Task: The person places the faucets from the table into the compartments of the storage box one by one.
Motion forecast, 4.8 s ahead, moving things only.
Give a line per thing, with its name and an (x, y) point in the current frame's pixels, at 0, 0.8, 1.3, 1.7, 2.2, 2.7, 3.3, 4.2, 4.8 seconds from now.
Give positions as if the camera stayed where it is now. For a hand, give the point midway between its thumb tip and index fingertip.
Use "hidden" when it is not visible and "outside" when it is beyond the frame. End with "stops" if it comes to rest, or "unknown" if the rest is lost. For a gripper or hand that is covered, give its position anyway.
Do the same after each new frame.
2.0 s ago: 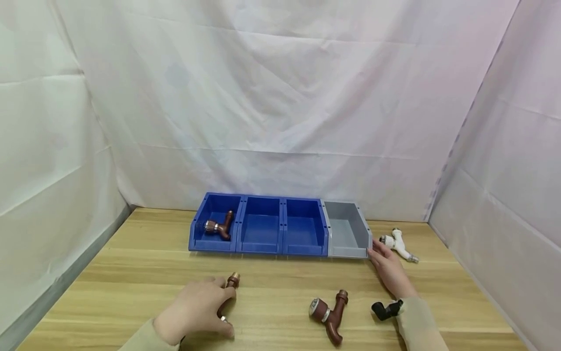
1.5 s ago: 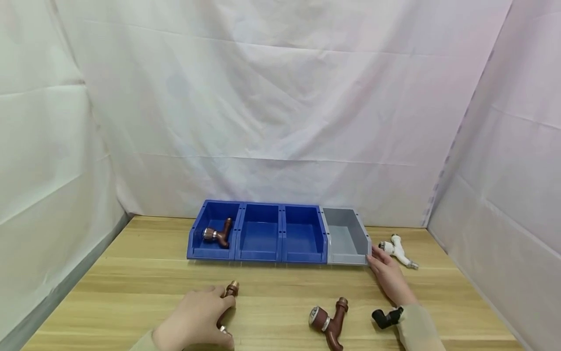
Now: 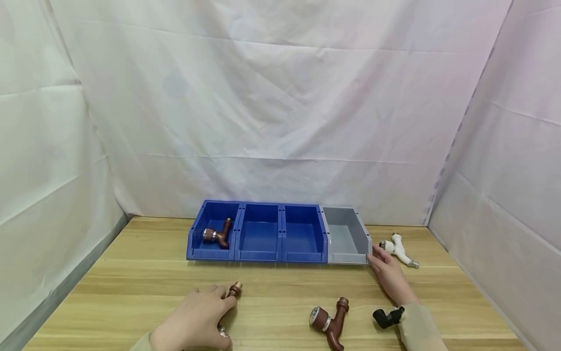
brown faucet with brass thread and chrome nozzle: (222, 311) (221, 311) (217, 311) (217, 311) (215, 309) (214, 307) (216, 304) (217, 301) (218, 297)
left hand: (232, 333) (231, 332) (227, 333) (226, 332) (221, 332) (218, 330) (218, 325) (222, 321) (222, 315)

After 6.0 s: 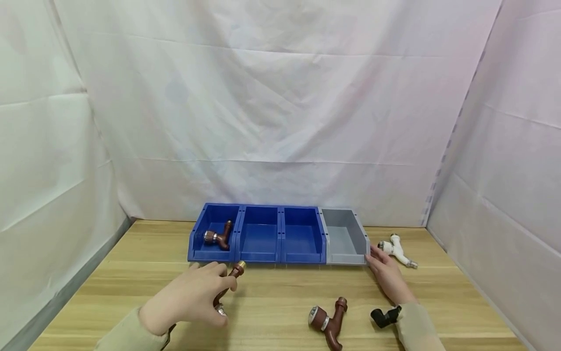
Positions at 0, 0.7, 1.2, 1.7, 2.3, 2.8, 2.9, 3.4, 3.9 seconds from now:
brown faucet with brass thread and chrome nozzle: (220, 292) (220, 291) (223, 286) (224, 285) (225, 284) (227, 282) (227, 282) (234, 277) (237, 274)
left hand: (224, 310) (224, 308) (228, 302) (230, 303) (231, 302) (235, 300) (235, 299) (241, 294) (245, 290)

